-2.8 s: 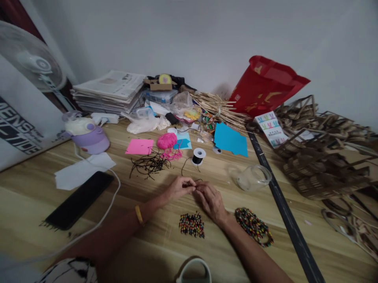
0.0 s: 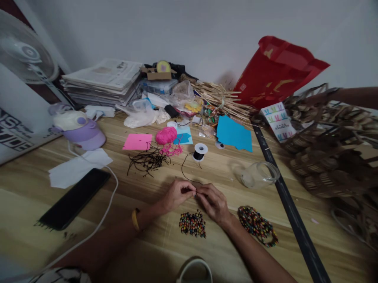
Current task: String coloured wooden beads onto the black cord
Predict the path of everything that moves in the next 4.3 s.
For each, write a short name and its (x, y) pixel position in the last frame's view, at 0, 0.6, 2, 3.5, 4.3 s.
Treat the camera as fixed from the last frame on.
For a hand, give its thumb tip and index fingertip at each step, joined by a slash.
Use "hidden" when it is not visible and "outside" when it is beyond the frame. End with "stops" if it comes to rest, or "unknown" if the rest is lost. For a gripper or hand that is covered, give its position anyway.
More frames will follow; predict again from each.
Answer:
right hand: (200, 196)/(196, 193) (200, 194)/(196, 193) (199, 191)/(197, 192) (200, 192)/(200, 197) (201, 188)/(202, 191)

